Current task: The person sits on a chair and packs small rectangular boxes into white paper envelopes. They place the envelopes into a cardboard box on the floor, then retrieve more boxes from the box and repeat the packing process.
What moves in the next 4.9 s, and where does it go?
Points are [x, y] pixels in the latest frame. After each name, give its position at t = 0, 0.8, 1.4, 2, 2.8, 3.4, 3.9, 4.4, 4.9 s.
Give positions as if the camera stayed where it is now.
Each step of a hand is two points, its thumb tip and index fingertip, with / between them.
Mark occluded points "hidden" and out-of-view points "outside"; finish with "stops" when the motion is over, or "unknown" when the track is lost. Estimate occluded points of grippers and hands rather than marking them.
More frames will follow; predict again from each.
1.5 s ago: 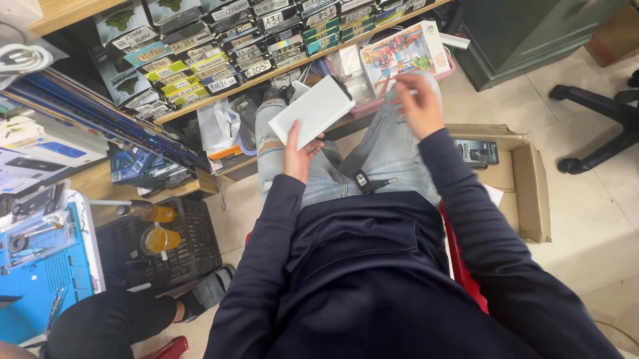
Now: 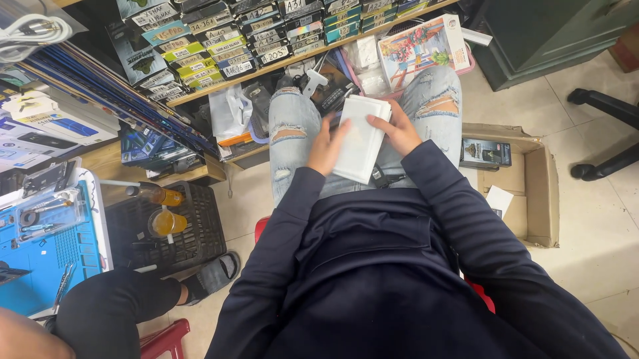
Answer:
stack of white paper envelopes: [359, 139] [343, 135] [339, 137] [350, 148] [351, 151] [355, 159] [354, 156] [358, 156] [352, 149]
single white paper envelope: hidden [375, 131] [369, 119] [366, 132] [365, 136] [370, 133] [362, 123] [353, 122] [340, 112]
black screen protector with gold logo: hidden hidden hidden hidden hidden [394, 101] [418, 79] [380, 111] [367, 100]
left hand: [356, 121]/[338, 110] [359, 124]/[351, 126] [339, 119]/[323, 99] [373, 150]/[366, 133] [374, 149]/[368, 135] [373, 147]/[368, 139] [358, 130]/[359, 135] [363, 131]/[361, 147] [351, 122]/[352, 139]
right hand: [367, 115]/[372, 103] [379, 104]/[379, 89] [391, 95]/[395, 92] [388, 95]/[391, 108] [377, 109]/[382, 102] [406, 87]/[404, 88] [437, 77]/[434, 82] [390, 93]/[388, 95] [379, 103]/[374, 76]

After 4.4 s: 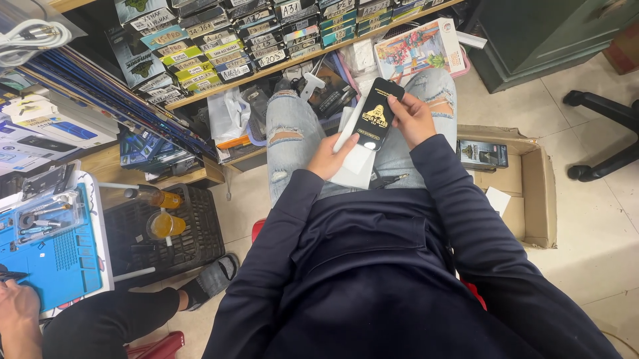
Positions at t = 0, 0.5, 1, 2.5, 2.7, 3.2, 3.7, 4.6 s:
stack of white paper envelopes: [355, 158] [349, 150] [345, 144] [346, 148] [347, 148] [354, 156] [349, 150] [349, 150]
single white paper envelope: [350, 124] [338, 114] [326, 111] [333, 111] [335, 110] [350, 119] [339, 113] [339, 111]
black screen protector with gold logo: [377, 114] [364, 102] [351, 94] [357, 99] [360, 98] [376, 112] [365, 103] [367, 104]
left hand: [360, 133]/[359, 149] [349, 124]/[350, 140] [336, 118]/[341, 126] [340, 121]/[344, 134] [342, 121]/[345, 136] [351, 133]/[355, 144] [344, 125]/[348, 139] [342, 126]/[350, 128]
right hand: [387, 95]/[385, 98] [376, 105]/[371, 79] [355, 131]/[342, 121] [353, 140]/[341, 121] [360, 125]/[348, 112] [390, 96]/[389, 71] [358, 127]/[347, 109] [380, 104]/[383, 75]

